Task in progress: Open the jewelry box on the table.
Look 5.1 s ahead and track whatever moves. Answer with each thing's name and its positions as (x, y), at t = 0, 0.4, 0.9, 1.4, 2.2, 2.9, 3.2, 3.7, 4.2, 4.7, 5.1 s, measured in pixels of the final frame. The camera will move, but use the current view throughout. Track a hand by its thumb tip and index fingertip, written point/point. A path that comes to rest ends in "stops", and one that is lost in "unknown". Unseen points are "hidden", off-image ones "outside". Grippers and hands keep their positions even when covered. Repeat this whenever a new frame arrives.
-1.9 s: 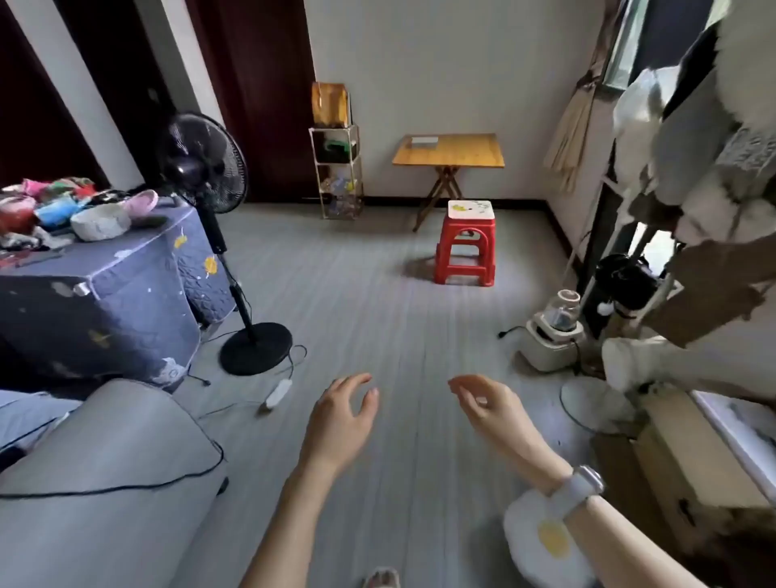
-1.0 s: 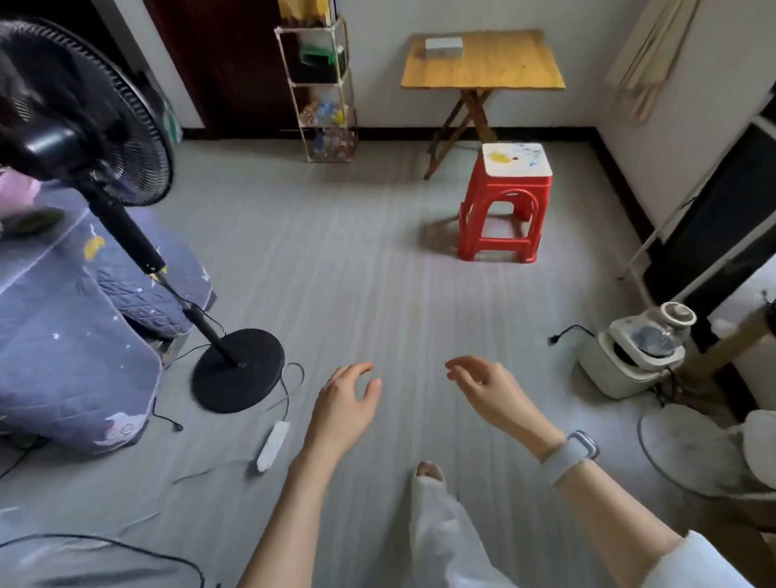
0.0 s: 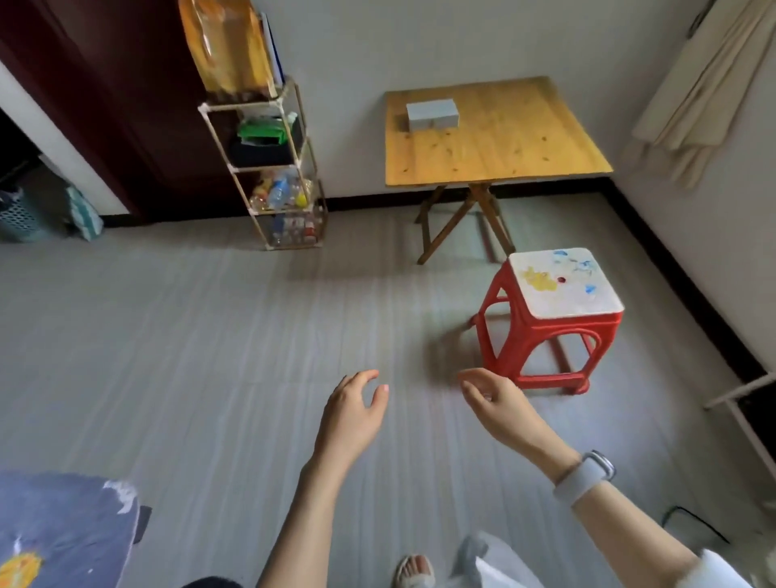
left hand: (381, 389)/(375, 373) (425, 247)/(422, 244) (444, 155)/(443, 156) (458, 110)/(458, 114) (497, 118)/(494, 123) (501, 139)/(496, 136) (468, 126)/(462, 123) (424, 118)/(404, 118) (433, 130)/(420, 124) (431, 128)/(417, 124) (436, 126)/(424, 125)
right hand: (464, 386)/(452, 379) (468, 241)/(462, 243) (473, 159)/(468, 164) (481, 109)/(477, 115) (520, 118)/(514, 124) (521, 131)/(515, 132) (497, 127)/(490, 127) (451, 120)/(450, 107) (445, 131)/(447, 120) (454, 110)/(454, 107) (466, 114)/(465, 108)

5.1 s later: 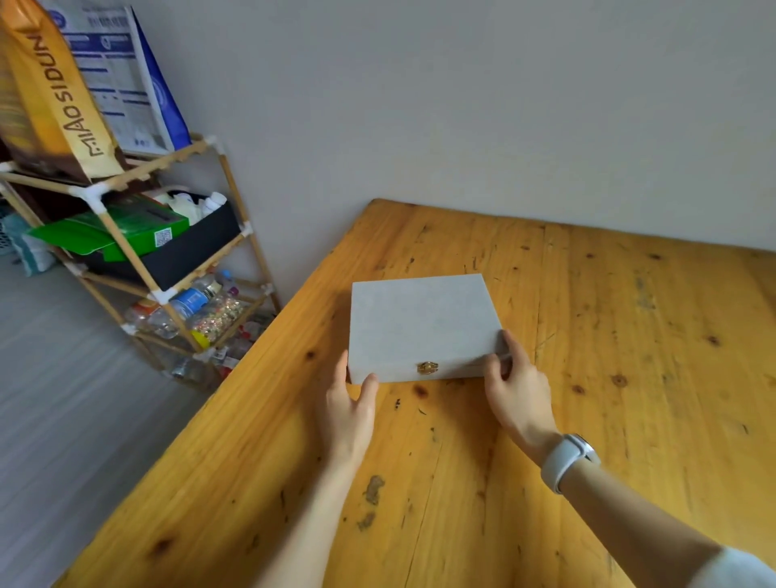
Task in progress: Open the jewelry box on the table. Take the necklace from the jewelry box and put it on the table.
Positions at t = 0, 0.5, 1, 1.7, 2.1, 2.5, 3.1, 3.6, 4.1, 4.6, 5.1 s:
gray jewelry box: (424, 327) (429, 321) (424, 307) (424, 322) stops
silver link necklace with dark pendant: hidden hidden (366, 251) (366, 251) (366, 250) (375, 242) (445, 262) outside outside outside outside
left hand: (375, 369)/(353, 344) (349, 255)/(336, 232) (349, 229)/(337, 204) (340, 239)/(337, 200) (340, 244)/(342, 203) (336, 243)/(341, 204) (435, 313)/(461, 280) outside outside outside outside
right hand: (493, 352)/(501, 323) (492, 246)/(508, 211) (465, 243)/(482, 195) (403, 238)/(398, 230) (379, 237)/(384, 241) (380, 208)/(381, 218) (458, 204)/(463, 215) (592, 577)/(598, 568) outside outside outside

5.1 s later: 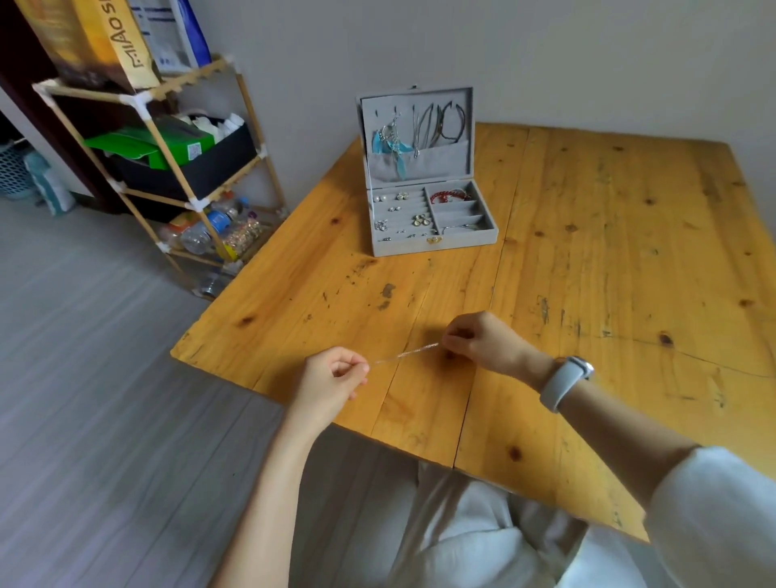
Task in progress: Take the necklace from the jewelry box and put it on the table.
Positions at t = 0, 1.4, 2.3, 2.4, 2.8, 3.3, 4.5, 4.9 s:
silver link necklace with dark pendant: (403, 355) (369, 318) (387, 295) (389, 291) (397, 281) stops
turquoise feather jewelry: (389, 142) (389, 142) (390, 144) (387, 147) (401, 124) (438, 271) (430, 332) (433, 337)
left hand: (364, 366)/(371, 367) (357, 361)/(360, 349) (368, 133)/(365, 87) (364, 135)/(365, 88) (365, 135)/(364, 84) (380, 228)/(380, 208) (425, 324)/(429, 313) (395, 179)/(398, 157)
right hand: (440, 335)/(437, 342) (410, 295)/(394, 277) (389, 118)/(393, 133) (392, 125)/(390, 137) (405, 96)/(401, 100) (429, 239)/(435, 240) (466, 300)/(432, 283) (461, 169)/(442, 160)

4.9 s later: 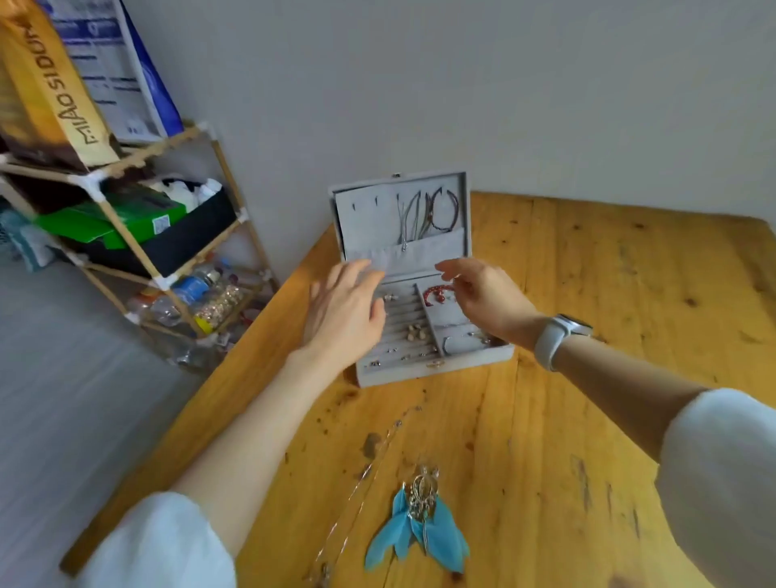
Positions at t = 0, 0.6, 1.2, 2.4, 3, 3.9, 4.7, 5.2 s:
thin chain necklace with round pendant: (401, 222) (405, 213) (400, 196) outside outside outside outside outside
left hand: (378, 296)/(381, 264) (366, 235)/(360, 185) (367, 234)/(361, 180) (500, 498)/(522, 516) (477, 543)/(496, 564) (470, 424)/(471, 413) (461, 459)/(478, 426) (411, 316)/(419, 286)
right hand: (460, 280)/(437, 265) (406, 206)/(410, 209) (408, 158)/(404, 166) (583, 544)/(562, 538) outside/(548, 580) outside/(484, 534) outside (489, 372)/(462, 358)

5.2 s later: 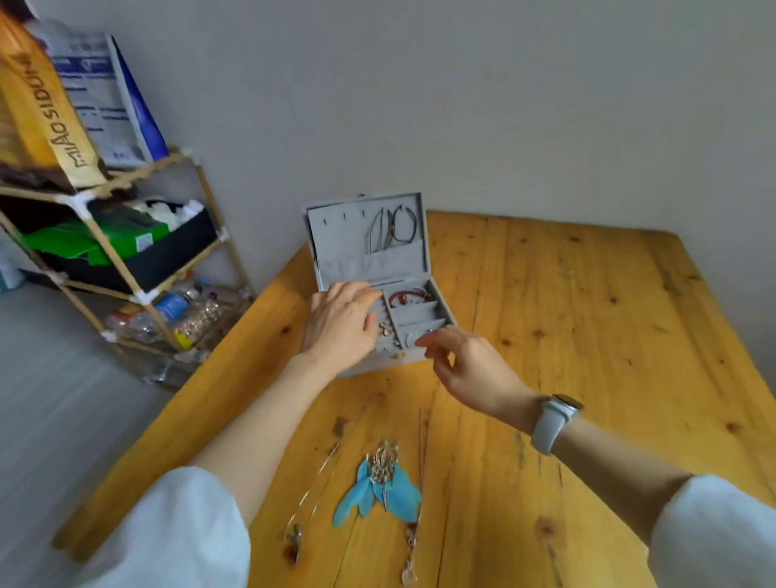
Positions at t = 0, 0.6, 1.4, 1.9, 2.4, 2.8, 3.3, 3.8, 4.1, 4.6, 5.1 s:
gray jewelry box: (377, 285) (384, 300) (380, 288) (380, 288) (380, 288) (380, 288) (380, 288) (380, 288) (380, 288) (380, 288) (382, 294)
brown cord necklace with white pendant: (380, 229) (392, 217) (404, 183) (513, 357) (559, 485) (528, 463) (465, 476) (465, 484) stops
left hand: (372, 311)/(380, 286) (343, 240)/(337, 203) (366, 233)/(359, 197) (523, 418)/(503, 370) (600, 566)/(517, 464) (530, 518)/(555, 532) (474, 572)/(459, 532) outside/(466, 530) (478, 545)/(468, 491) (377, 244)/(369, 207) (355, 236)/(349, 201)
right hand: (435, 353)/(414, 344) (393, 211)/(396, 209) (413, 137)/(413, 131) (537, 299)/(553, 305) (579, 450)/(563, 435) (544, 396)/(545, 400) (482, 422)/(467, 422) (490, 480)/(463, 429) (486, 441)/(464, 416) (432, 242)/(424, 234) (416, 216)/(419, 216)

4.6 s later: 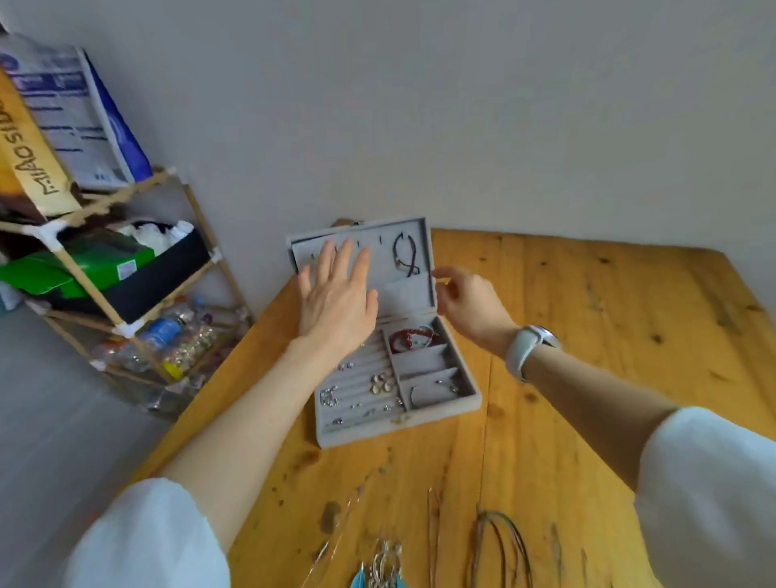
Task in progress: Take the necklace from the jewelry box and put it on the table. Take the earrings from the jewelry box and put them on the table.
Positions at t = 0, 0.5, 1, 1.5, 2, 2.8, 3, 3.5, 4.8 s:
dark red beaded necklace: (405, 253) (403, 249) (405, 214) (586, 512) outside outside outside stops
pearl stud earring: (323, 352) (323, 352) (323, 352) (323, 352) (323, 352) (323, 352) (323, 352) (323, 352) (420, 390)
pearl stud earring: (331, 350) (331, 350) (331, 350) (331, 350) (331, 350) (331, 350) (331, 350) (331, 350) (475, 367)
left hand: (373, 283)/(362, 239) (350, 269)/(341, 228) (380, 259)/(357, 208) (647, 568)/(656, 509) outside outside outside (342, 441)/(345, 415) (423, 391)/(421, 387)
right hand: (440, 280)/(430, 268) (420, 243)/(424, 243) (417, 149)/(420, 155) (621, 342)/(638, 363) (618, 516)/(603, 520) outside/(557, 540) (594, 587)/(564, 532) (449, 418)/(430, 404) (476, 373)/(476, 369)

